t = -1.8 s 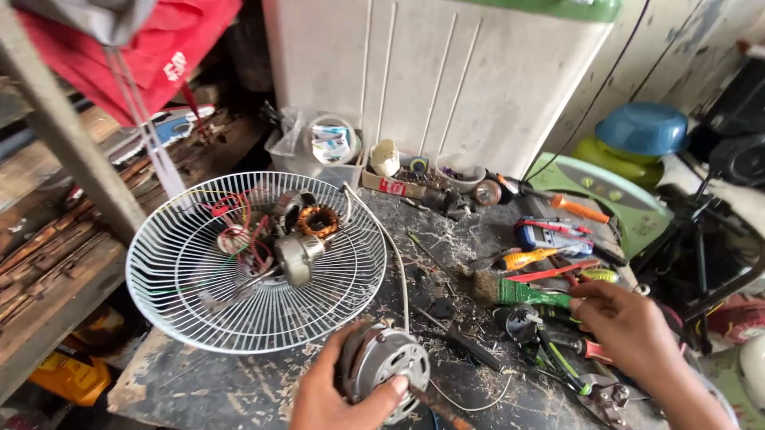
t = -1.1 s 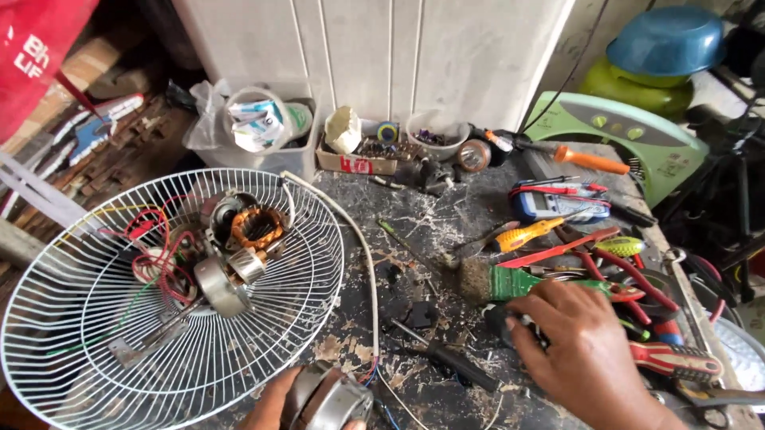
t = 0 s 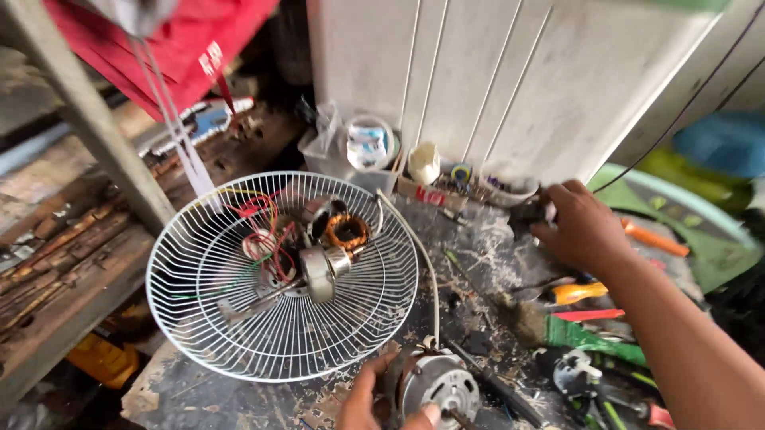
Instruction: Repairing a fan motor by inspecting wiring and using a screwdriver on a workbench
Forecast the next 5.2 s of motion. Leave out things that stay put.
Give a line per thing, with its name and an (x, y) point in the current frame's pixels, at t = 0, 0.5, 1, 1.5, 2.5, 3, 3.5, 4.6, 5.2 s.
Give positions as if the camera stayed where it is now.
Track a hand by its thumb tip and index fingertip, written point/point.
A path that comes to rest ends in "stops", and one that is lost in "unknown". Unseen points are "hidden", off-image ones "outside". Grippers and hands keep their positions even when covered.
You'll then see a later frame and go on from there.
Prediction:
metal fan motor with shaft and wires: (433, 386) (442, 399) (436, 401) (438, 401) (431, 408) (434, 409) (438, 417) (419, 413) (427, 407)
black plastic fan gearbox: (530, 216) (569, 401) (531, 429) (526, 419) (525, 429) outside (523, 427) (458, 425) outside
left hand: (436, 410)/(411, 368) (396, 383)/(443, 384) (393, 386)/(450, 379) (393, 405)/(418, 405) (396, 383)/(427, 380) (397, 382)/(429, 377) (415, 392)/(419, 410) (368, 368)/(439, 375) (374, 364)/(433, 365)
right hand: (536, 230)/(544, 206) (579, 414)/(585, 379) (543, 421)/(535, 404) (533, 407)/(532, 393) (548, 425)/(533, 398) (544, 422)/(526, 404) (551, 410)/(530, 399) outside/(485, 410) outside/(488, 419)

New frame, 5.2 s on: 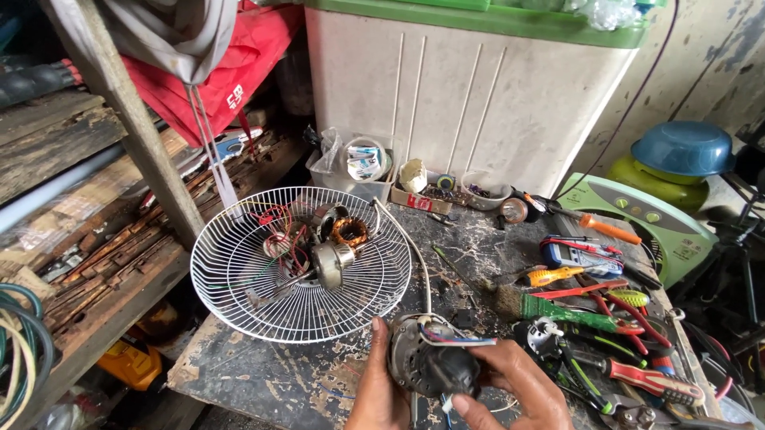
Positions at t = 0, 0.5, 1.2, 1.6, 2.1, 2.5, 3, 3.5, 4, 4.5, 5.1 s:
metal fan motor with shaft and wires: (418, 352) (423, 351) (416, 357) (421, 358) (418, 360) (416, 366) (423, 367) (421, 365) (421, 368) (417, 370) (424, 373)
black plastic fan gearbox: (449, 369) (449, 368) (432, 367) (434, 369) (425, 372) (426, 376) (429, 377) (429, 375) (428, 375) (428, 379) (431, 386)
left hand: (375, 318)/(422, 324) (380, 323)/(415, 321) (376, 335)/(385, 326) (431, 377)/(399, 320) (425, 375)/(415, 321) (440, 392)/(414, 329) (442, 397)/(425, 331) (437, 401)/(422, 329) (440, 400)/(421, 330) (444, 407)/(422, 333) (440, 409)/(418, 331)
right hand: (455, 392)/(461, 346) (460, 370)/(458, 365) (441, 379)/(470, 400) (432, 401)/(459, 390) (422, 399)/(426, 371) (428, 405)/(436, 374) (512, 334)/(504, 324) (480, 335)/(483, 332) (475, 333)/(485, 340) (439, 358)/(432, 355) (425, 357)/(425, 347)

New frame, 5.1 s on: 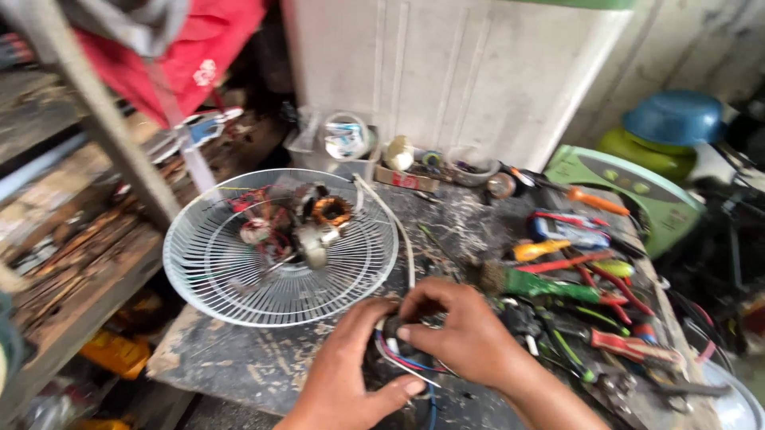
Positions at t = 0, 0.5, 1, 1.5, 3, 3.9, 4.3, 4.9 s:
black-handled screwdriver: (467, 321) (467, 321) (467, 321) (469, 333) (453, 356) (451, 348) stops
left hand: (418, 380)/(397, 305) (407, 368)/(406, 320) (411, 363)/(410, 321) (421, 364)/(417, 318) (423, 377)/(415, 322) (422, 379)/(420, 323) (428, 385)/(421, 321) (432, 384)/(419, 319)
right hand: (404, 331)/(404, 321) (405, 330)/(413, 327) (521, 300)/(516, 292) (482, 357)/(499, 351) (495, 412)/(477, 392) (465, 360)/(468, 351) (457, 355)/(460, 340) (467, 357)/(460, 345)

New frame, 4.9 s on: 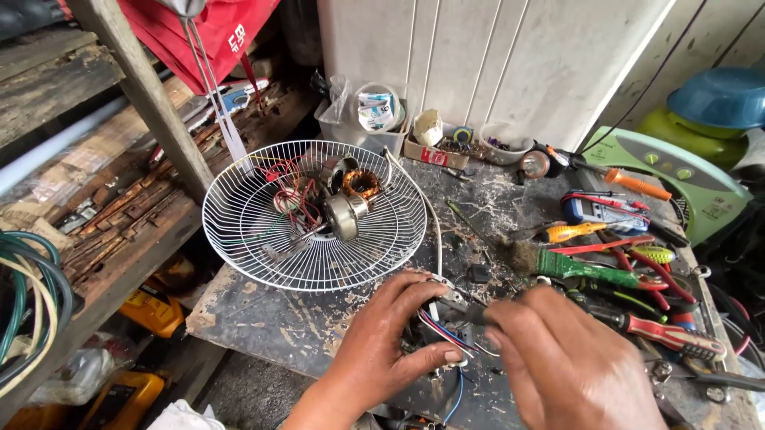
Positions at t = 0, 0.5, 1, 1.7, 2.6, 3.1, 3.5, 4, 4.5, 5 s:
metal fan motor with shaft and wires: (440, 319) (435, 322) (435, 324) (435, 330) (437, 325) (431, 316) (428, 312) (414, 321) stops
black plastic fan gearbox: (449, 333) (445, 332) (449, 332) (449, 337) (448, 335) (435, 336) (427, 330) (422, 336) (417, 342) (412, 347)
black-handled screwdriver: (478, 314) (489, 313) (489, 308) (494, 308) (588, 315) (577, 300) (557, 281) (528, 277) (531, 279) (531, 259)
left hand: (457, 353)/(445, 290) (455, 347)/(448, 287) (457, 345)/(448, 288) (456, 347)/(448, 291) (453, 356)/(448, 289) (434, 340)/(432, 295) (432, 347)/(428, 304) (406, 355)/(413, 321) (408, 361)/(410, 320) (405, 362)/(411, 323)
right hand: (497, 327)/(490, 314) (506, 325)/(505, 300) (509, 315)/(540, 321) (513, 311)/(554, 318) (587, 322)/(593, 309) (580, 309)/(586, 295) (553, 278)/(555, 270) (532, 281)/(532, 269) (529, 283)/(531, 273) (537, 268)/(540, 256)

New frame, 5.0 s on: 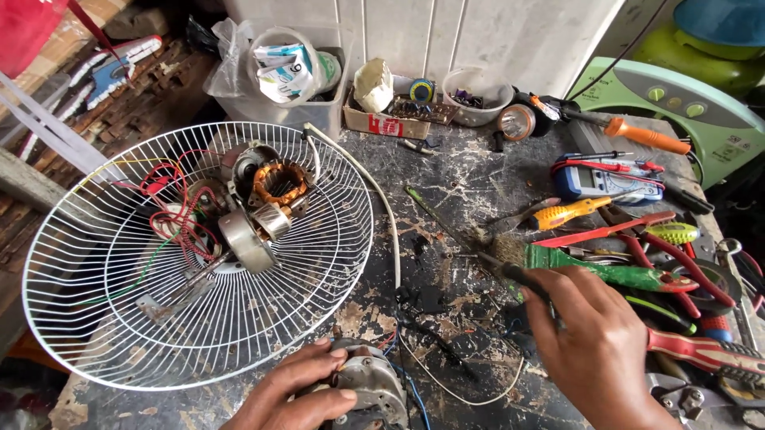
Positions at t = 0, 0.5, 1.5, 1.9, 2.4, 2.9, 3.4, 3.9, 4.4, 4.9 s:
metal fan motor with shaft and wires: (362, 386) (362, 390) (360, 394) (358, 395) (362, 397) (392, 389) (412, 375) (401, 384) (376, 384) (376, 384)
black plastic fan gearbox: (362, 422) (362, 426) (360, 426) outside outside (410, 422) (435, 385) (434, 394) (443, 406) (443, 406)
black-handled screwdriver: (519, 276) (542, 314) (556, 328) (562, 335) (595, 357) (622, 369) (622, 406) (615, 420) (635, 419) (645, 421)
left hand: outside/(359, 389) outside/(365, 388) outside/(359, 383) outside/(357, 385) outside/(361, 381) outside/(396, 354) (454, 406)/(419, 319) (442, 401)/(413, 314) outside/(536, 421) (514, 414)/(512, 393)
right hand: (528, 289)/(532, 272) (552, 314)/(545, 308) (553, 330)/(550, 324) (567, 340)/(561, 332) (598, 362)/(591, 357) (636, 374)/(627, 366) (630, 415)/(622, 402) (616, 429)/(609, 406) outside/(630, 407) outside/(647, 413)

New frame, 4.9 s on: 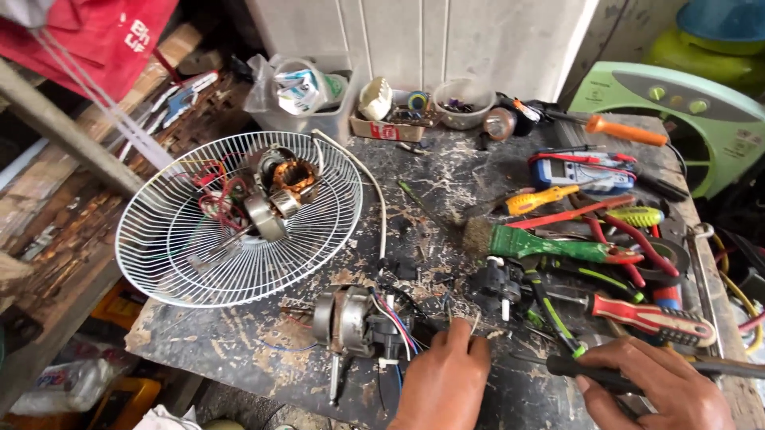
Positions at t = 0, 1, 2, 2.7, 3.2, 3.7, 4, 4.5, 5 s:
metal fan motor with shaft and wires: (347, 321) (347, 321) (350, 320) (355, 324) (355, 327) (361, 321) stops
black-handled screwdriver: (574, 368) (502, 386) (470, 352) (444, 358) (445, 355) (453, 359) (448, 359) (459, 354) (460, 352)
left hand: (473, 368)/(474, 351) (406, 382)/(409, 371) (345, 342)/(344, 295) (370, 351)/(363, 292) (373, 347)/(366, 294) (371, 350)/(365, 292) stops
right hand: (579, 375)/(577, 362) (521, 400)/(518, 373) (485, 366)/(489, 349) (454, 373)/(456, 360) (457, 367)/(454, 346) (475, 351)/(474, 361) (470, 349)/(458, 350) (476, 362)/(478, 331) (484, 330)/(470, 349)

